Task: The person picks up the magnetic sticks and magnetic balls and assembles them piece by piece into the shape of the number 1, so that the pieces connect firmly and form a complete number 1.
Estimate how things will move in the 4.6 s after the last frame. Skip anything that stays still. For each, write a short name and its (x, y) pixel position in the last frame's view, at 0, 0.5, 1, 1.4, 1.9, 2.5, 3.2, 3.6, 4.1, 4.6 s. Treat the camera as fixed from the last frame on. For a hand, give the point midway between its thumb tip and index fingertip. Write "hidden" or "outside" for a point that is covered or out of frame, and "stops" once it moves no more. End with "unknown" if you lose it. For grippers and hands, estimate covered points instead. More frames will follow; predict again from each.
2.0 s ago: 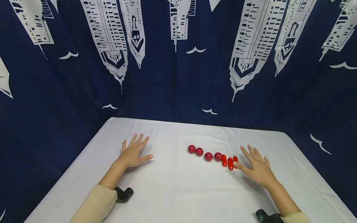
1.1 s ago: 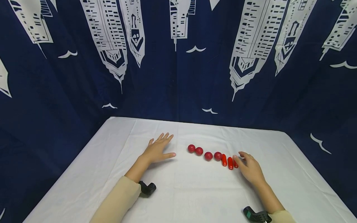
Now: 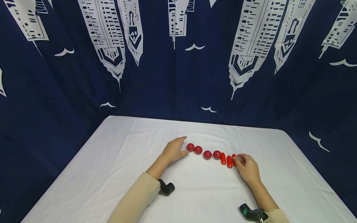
dark red magnetic ball: (190, 147) (190, 148) (190, 148) (188, 148) (185, 148) (182, 148) stops
bright red magnetic stick: (235, 160) (238, 160) (239, 160) (239, 160) (239, 159) (238, 159) (235, 158) (231, 157) (221, 159) (210, 162)
right hand: (240, 157) (241, 159) (241, 159) (242, 159) (242, 159) (242, 158) (239, 157) (234, 156) (223, 158) (214, 162)

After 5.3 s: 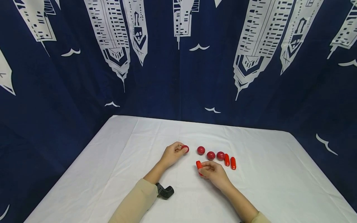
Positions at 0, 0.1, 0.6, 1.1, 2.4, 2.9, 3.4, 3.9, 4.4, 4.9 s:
bright red magnetic stick: (200, 168) (199, 168) (192, 165) (187, 162) (186, 158) (187, 160) (187, 160) (188, 158) stops
left hand: (190, 148) (190, 148) (190, 148) (190, 148) (189, 146) (186, 153) (191, 159) (192, 156) stops
right hand: (203, 167) (202, 167) (196, 164) (191, 161) (191, 158) (191, 158) (192, 157) stops

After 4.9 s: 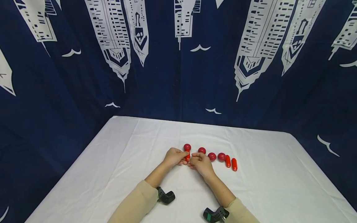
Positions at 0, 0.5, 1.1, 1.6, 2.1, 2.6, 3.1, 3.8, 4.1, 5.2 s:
dark red magnetic ball: (202, 151) (202, 151) (202, 151) (201, 151) (202, 151) (202, 151) (199, 153) (196, 156) (195, 157) (189, 164)
right hand: (195, 158) (199, 150) (207, 139) (205, 147) (204, 150) (203, 151) (202, 152) (199, 155) (197, 158) (192, 165)

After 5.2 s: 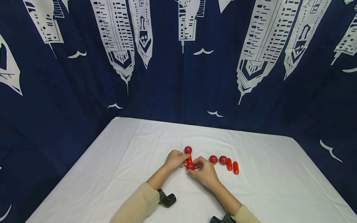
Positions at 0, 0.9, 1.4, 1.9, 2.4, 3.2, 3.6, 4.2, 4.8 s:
left hand: (193, 158) (193, 158) (193, 159) (194, 163) (195, 166) (195, 162) stops
right hand: (194, 168) (195, 166) (195, 166) (195, 166) (195, 167) (199, 162) (226, 156) (241, 164) (241, 168)

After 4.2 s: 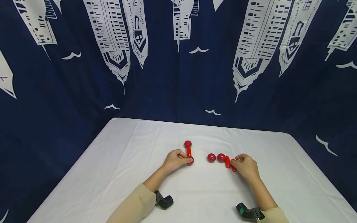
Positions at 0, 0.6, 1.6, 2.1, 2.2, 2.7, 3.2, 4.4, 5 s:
bright red magnetic stick: (234, 165) (235, 163) (230, 158) (219, 161) (216, 162) (206, 169) (200, 174) (193, 173) (192, 170)
right hand: (239, 161) (239, 165) (233, 158) (222, 159) (220, 161) (208, 167) (203, 171) (196, 171) (195, 170)

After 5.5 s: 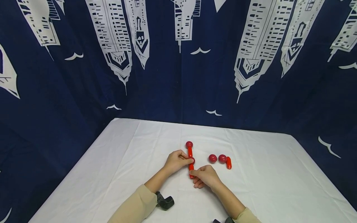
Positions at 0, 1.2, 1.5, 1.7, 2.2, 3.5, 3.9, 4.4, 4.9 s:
bright red magnetic stick: (191, 171) (191, 170) (192, 170) (192, 170) (191, 170) (190, 164) stops
left hand: (194, 160) (194, 162) (194, 166) (196, 168) (195, 169) (194, 163) stops
right hand: (195, 175) (195, 173) (195, 173) (195, 173) (195, 174) (195, 173) (195, 174) (201, 170) (213, 157)

